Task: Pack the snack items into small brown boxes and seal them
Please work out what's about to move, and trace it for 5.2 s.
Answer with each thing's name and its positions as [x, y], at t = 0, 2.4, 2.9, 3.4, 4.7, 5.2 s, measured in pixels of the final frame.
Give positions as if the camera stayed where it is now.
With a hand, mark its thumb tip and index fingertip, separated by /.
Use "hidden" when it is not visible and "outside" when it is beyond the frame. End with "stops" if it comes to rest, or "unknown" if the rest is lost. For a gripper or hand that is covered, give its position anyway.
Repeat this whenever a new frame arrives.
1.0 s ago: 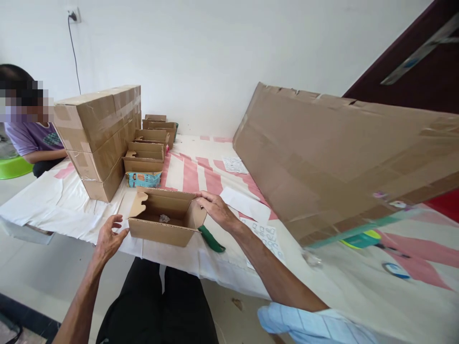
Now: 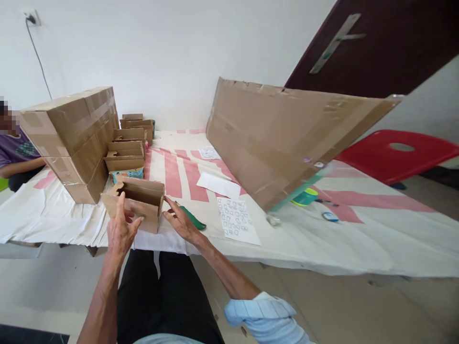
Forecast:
small brown cardboard box: [136, 204] [134, 204] [137, 202] [139, 204] [145, 192] [132, 182]
green utility knife: [192, 219] [192, 219] [192, 219] [192, 219] [183, 211] [164, 203]
left hand: [140, 218]/[124, 193] [137, 227]/[133, 210] [140, 223]/[135, 206] [140, 226]/[136, 209] [155, 217]/[151, 223] [140, 199]/[136, 207]

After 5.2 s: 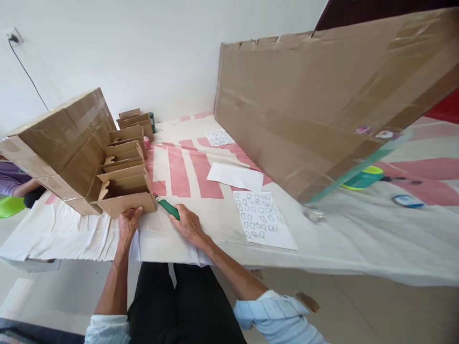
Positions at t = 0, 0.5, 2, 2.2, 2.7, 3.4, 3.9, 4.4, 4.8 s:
small brown cardboard box: [127, 192] [125, 181] stops
green utility knife: [169, 207] [180, 211] [182, 214] [181, 211] [182, 213] [182, 215] stops
small brown cardboard box: hidden hidden [60, 225] [60, 225] [60, 225] [60, 225] [71, 225] [128, 241] [139, 242]
left hand: [141, 207]/[139, 216] [138, 194]/[135, 203] [153, 219]/[166, 219] unknown
right hand: [173, 215]/[173, 212] [184, 219]/[182, 214] [187, 217]/[186, 216] [187, 216]/[186, 215] unknown

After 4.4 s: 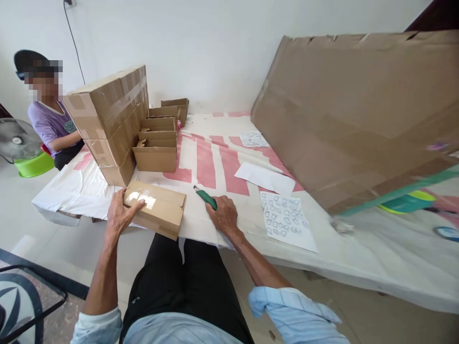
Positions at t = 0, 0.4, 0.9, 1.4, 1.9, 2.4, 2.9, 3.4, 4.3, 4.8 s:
green utility knife: [206, 198] [207, 199] [207, 204] hidden hidden hidden hidden hidden hidden [231, 193]
small brown cardboard box: [155, 208] [166, 210] [172, 213] [182, 213] [186, 212] [187, 215] [192, 217] [194, 217] [186, 203] [187, 199]
small white sticker: hidden hidden hidden [150, 209] [150, 209] [150, 209] [183, 203] [188, 203] [306, 191] [303, 227]
left hand: [141, 200]/[129, 189] [144, 221]/[134, 191] [150, 232]/[145, 198] [160, 236]/[147, 194] [170, 235]/[159, 197] [183, 236]/[173, 192] [188, 238]/[179, 193] [188, 238]/[181, 192] [176, 222]/[164, 187] [172, 213]/[165, 181]
right hand: [209, 203]/[210, 202] [208, 204]/[209, 200] [206, 195]/[205, 193] [210, 201]/[208, 195] [216, 202]/[211, 198] [182, 197]/[178, 198] [179, 202]/[187, 211] [181, 195]/[189, 205] [307, 191]/[303, 198] [306, 230]/[300, 235]

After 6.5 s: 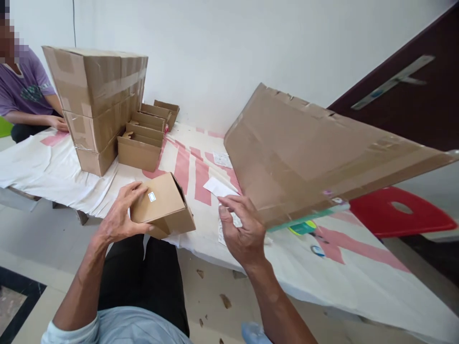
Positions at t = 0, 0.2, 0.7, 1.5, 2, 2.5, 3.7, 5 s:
green utility knife: hidden hidden hidden [180, 203] [180, 194] [171, 194] [166, 199] [180, 210]
small brown cardboard box: [162, 205] [163, 207] [151, 209] [145, 214] [145, 217] [148, 218] [151, 217] [146, 201]
left hand: [152, 227]/[151, 188] [153, 229]/[155, 194] [132, 228]/[131, 192] [118, 232]/[113, 198] [118, 236]/[111, 209] [122, 240]/[120, 207] [124, 240]/[123, 207] [117, 207]/[122, 183]
right hand: [221, 208]/[213, 201] [188, 196]/[176, 190] [176, 204]/[171, 196] [181, 213]/[181, 212] [186, 200]/[182, 203] [171, 196]/[172, 198] [165, 201]/[172, 206] [172, 209]/[167, 205]

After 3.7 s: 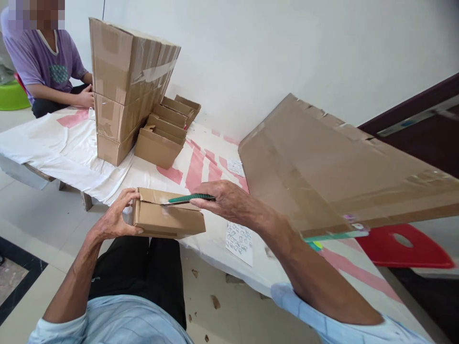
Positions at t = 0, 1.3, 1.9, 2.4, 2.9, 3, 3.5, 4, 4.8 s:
green utility knife: [192, 198] [202, 211] [206, 218] [209, 224] stops
small brown cardboard box: [169, 213] [165, 196] [165, 197] [169, 198] [168, 197] [168, 198] [168, 198] [173, 194] [173, 204]
yellow snack box: hidden [176, 193] [176, 193] [176, 193] [167, 193] [168, 194] [169, 195] [197, 173] [217, 135]
left hand: [141, 231]/[142, 199] [139, 198]/[142, 174] [146, 211]/[142, 172] [147, 210]/[142, 172] [146, 210]/[141, 172] [147, 209]/[141, 171] [154, 212]/[144, 170] [157, 201]/[146, 163] [172, 141]/[157, 127]
right hand: [192, 199]/[195, 206] [192, 208]/[187, 204] [182, 210]/[175, 209] [198, 197]/[199, 200] [178, 201]/[177, 192] [177, 201]/[177, 192] [176, 200]/[174, 195] [198, 179]/[195, 165] [229, 150]/[212, 132]

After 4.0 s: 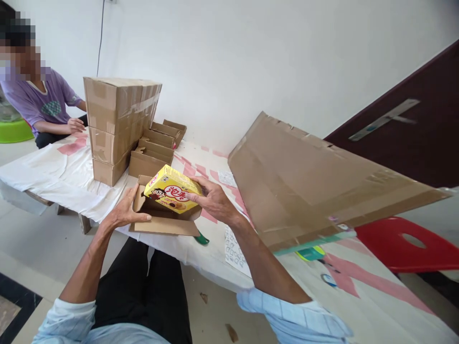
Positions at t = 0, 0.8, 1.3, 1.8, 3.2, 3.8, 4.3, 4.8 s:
small brown cardboard box: [166, 210] [162, 218] [162, 218] [162, 218] [162, 218] [172, 207] [179, 207] [182, 209]
yellow snack box: [173, 189] [171, 161] [164, 165] [156, 179] [174, 143] [153, 157] [152, 168] [153, 174]
left hand: [150, 218]/[140, 182] [152, 165]/[142, 153] [149, 166]/[147, 162] unknown
right hand: [184, 194]/[182, 181] [198, 169]/[189, 154] [177, 170]/[171, 164] [167, 179]/[162, 182] [194, 167]/[192, 152] [185, 206]/[182, 205] [192, 215]/[185, 212] [195, 216]/[188, 211]

